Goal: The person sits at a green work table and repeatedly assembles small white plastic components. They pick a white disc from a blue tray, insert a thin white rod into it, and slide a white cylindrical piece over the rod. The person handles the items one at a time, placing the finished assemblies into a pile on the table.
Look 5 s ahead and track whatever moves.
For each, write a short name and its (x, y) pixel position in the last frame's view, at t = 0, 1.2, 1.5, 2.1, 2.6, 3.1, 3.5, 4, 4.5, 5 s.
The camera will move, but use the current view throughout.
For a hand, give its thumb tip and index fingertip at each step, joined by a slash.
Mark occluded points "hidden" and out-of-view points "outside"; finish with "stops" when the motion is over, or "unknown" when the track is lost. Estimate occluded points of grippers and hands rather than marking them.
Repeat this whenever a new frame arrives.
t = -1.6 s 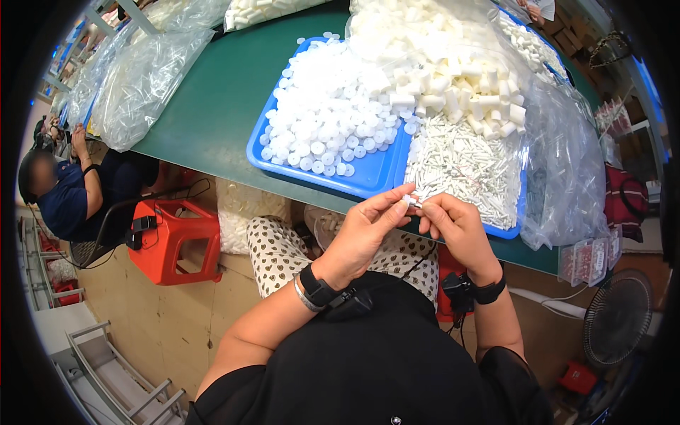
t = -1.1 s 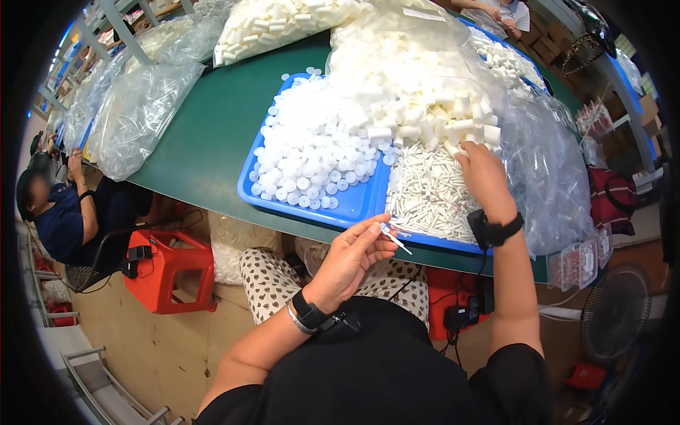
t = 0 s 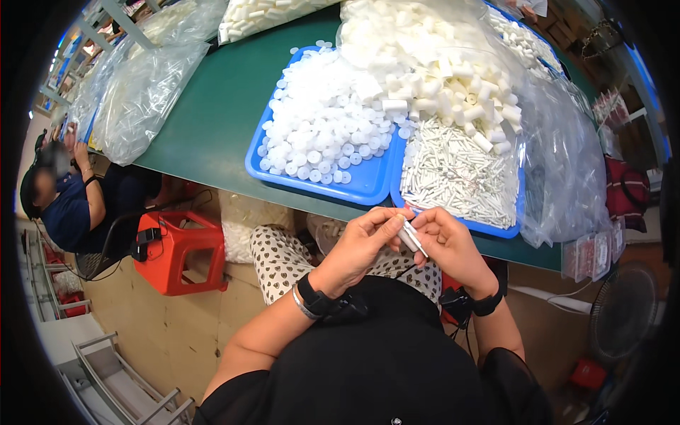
thin white applicator rod: (415, 238) (419, 264) (426, 251) (417, 232) hidden hidden hidden hidden hidden hidden
white cylindrical cap: (408, 239) (404, 245) (407, 241) (400, 224) (392, 222) (400, 238) (404, 240) (398, 233) (389, 225) (386, 222)
clear plastic tube: hidden hidden hidden (427, 235) (416, 228) (421, 243) hidden hidden hidden (402, 227)
left hand: (398, 217)/(410, 215) (411, 240)/(410, 233) (411, 235)/(419, 236) (395, 209)/(404, 218) (395, 218)/(399, 215) (397, 231)/(407, 229) (393, 223)/(418, 215) (385, 214)/(410, 204) (364, 204)/(401, 199) (363, 203)/(390, 199)
right hand: (419, 231)/(415, 227) (532, 177)/(540, 173) (530, 181)/(539, 175) (431, 246)/(430, 226) (415, 241)/(418, 222) (414, 249)/(416, 235) (399, 246)/(401, 234) (392, 238)/(398, 225) (385, 229)/(389, 217) (384, 230)/(384, 211)

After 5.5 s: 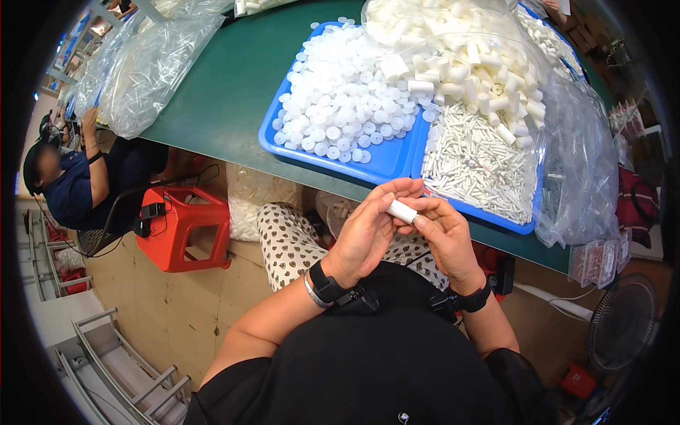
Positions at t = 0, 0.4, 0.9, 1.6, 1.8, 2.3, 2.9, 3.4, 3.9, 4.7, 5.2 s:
white cylindrical cap: (402, 211) (404, 214) (403, 216) (392, 222) (375, 239) hidden hidden hidden hidden hidden hidden
thin white applicator rod: hidden hidden hidden hidden hidden hidden (492, 167) (468, 190) (461, 192) (441, 206) (426, 198)
left hand: (388, 193)/(409, 180) (391, 193)/(412, 184) (387, 194)/(414, 191) (381, 202)/(407, 204) (368, 197)/(384, 194) (368, 160)/(371, 149) (373, 154)/(373, 149) (404, 170)/(422, 176) (401, 175)/(423, 180) (411, 185)/(421, 182) (411, 191)/(425, 191)
right hand: (419, 216)/(408, 204) (418, 221)/(409, 206) (403, 224)/(401, 212) (392, 226)/(387, 219) (384, 241)/(379, 233) (459, 195)/(459, 183) (484, 170)/(484, 165) (462, 194)/(457, 186) (453, 197)/(449, 189) (434, 206)/(435, 201) (428, 205)/(429, 198)

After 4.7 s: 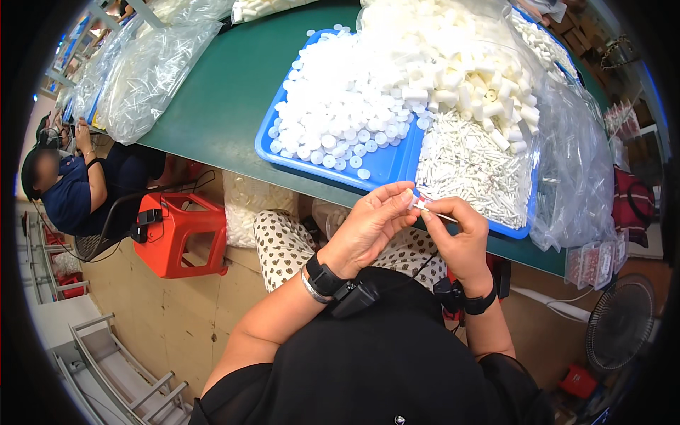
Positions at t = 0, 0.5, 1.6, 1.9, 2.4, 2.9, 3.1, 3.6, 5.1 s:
thin white applicator rod: (436, 212) (420, 205) (420, 195) (419, 195) (422, 199) (420, 212) (426, 219) (436, 214) (444, 229)
translucent white disc: (412, 200) (414, 200) (396, 184) (397, 185) (402, 189) (403, 195) (411, 202) (422, 197) hidden
white cylindrical cap: hidden hidden hidden hidden hidden hidden (496, 133) (443, 193) (426, 218)
left hand: (405, 192)/(415, 189) (405, 198)/(419, 198) (387, 177)/(399, 172) (390, 179)/(401, 174) (400, 186)/(410, 179) (398, 191)/(411, 186) (402, 194)/(415, 191) (416, 193)/(429, 190) (426, 209)/(429, 211)
right hand: (428, 213)/(430, 208) (423, 212)/(423, 205) (444, 210)/(448, 206) (443, 208)/(446, 204) (435, 209)/(439, 206) (492, 145)/(492, 142) (499, 139)/(505, 137) (450, 198)/(441, 187) (554, 180)/(555, 174)

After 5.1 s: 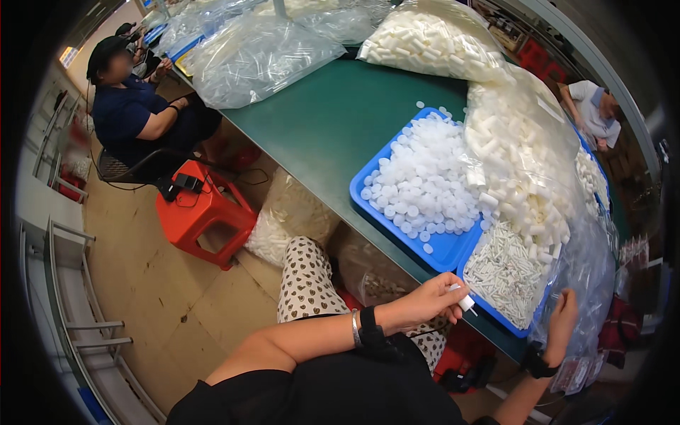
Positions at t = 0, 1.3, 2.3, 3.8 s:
white cylindrical cap: (462, 299) (452, 290) (433, 302) (464, 301)
left hand: (467, 292)/(466, 294) (469, 294)/(465, 294) (446, 308)/(446, 303) (466, 279)/(484, 283)
right hand: (561, 297)/(564, 292) (473, 314)/(478, 301) (441, 316)/(448, 305) (458, 304)/(468, 290)

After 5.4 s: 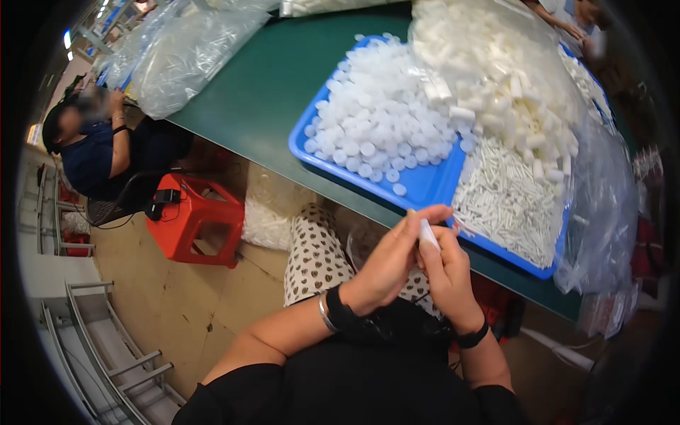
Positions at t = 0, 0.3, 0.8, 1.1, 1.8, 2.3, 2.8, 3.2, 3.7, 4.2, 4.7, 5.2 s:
white cylindrical cap: (428, 236) (422, 246) (397, 270) hidden hidden hidden hidden hidden hidden hidden hidden hidden
thin white applicator rod: hidden hidden hidden hidden hidden (544, 217) (538, 224) (506, 218) (493, 224) (488, 254) (505, 260) (488, 263)
translucent white disc: hidden hidden hidden hidden hidden hidden hidden (449, 208) (448, 219) (444, 225) (466, 232) (438, 230)
left hand: (415, 216)/(445, 214) (411, 209)/(446, 218) (362, 210)/(391, 212) (391, 204)/(400, 198) (407, 186)/(411, 175) (395, 181)/(402, 169) (414, 177)/(411, 173) (443, 195)/(454, 197) (434, 206)/(450, 208) (433, 210)/(446, 215) (460, 216)/(468, 221) (432, 212)/(445, 218)
right hand: (425, 247)/(420, 239) (435, 241)/(412, 255) (396, 278)/(402, 268) (421, 278)/(427, 261) (516, 208)/(519, 206) (538, 216)/(535, 211) (534, 224)/(530, 218) (502, 219)/(498, 211) (485, 225)/(484, 218) (480, 248)/(492, 241) (504, 262)/(514, 255) (482, 265)/(491, 260)

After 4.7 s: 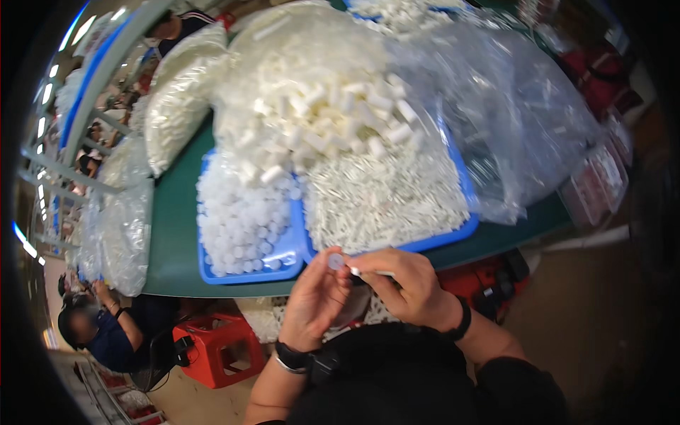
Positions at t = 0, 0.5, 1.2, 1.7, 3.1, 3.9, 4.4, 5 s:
thin white applicator rod: (359, 273) (346, 286) (363, 286) (340, 287) (330, 302) (330, 291) (323, 280) (324, 279)
translucent white disc: (336, 261) (310, 278) (326, 283) (330, 286) (307, 288) (310, 278) (301, 270) (304, 268)
white cylindrical cap: hidden hidden hidden hidden hidden hidden (376, 140) (351, 212)
left hand: (317, 256)/(333, 250) (292, 270)/(308, 265) (308, 275)/(327, 272) (317, 282)/(333, 274) (288, 282)/(312, 275) (291, 274)/(316, 264) (283, 269)/(306, 254) (290, 269)/(309, 254)
right hand: (365, 274)/(362, 264) (343, 290)/(343, 283) (355, 289)/(354, 283) (348, 293)/(348, 288) (479, 302)/(492, 275) (374, 298)/(368, 279) (383, 145)/(386, 142) (358, 216)/(349, 201)

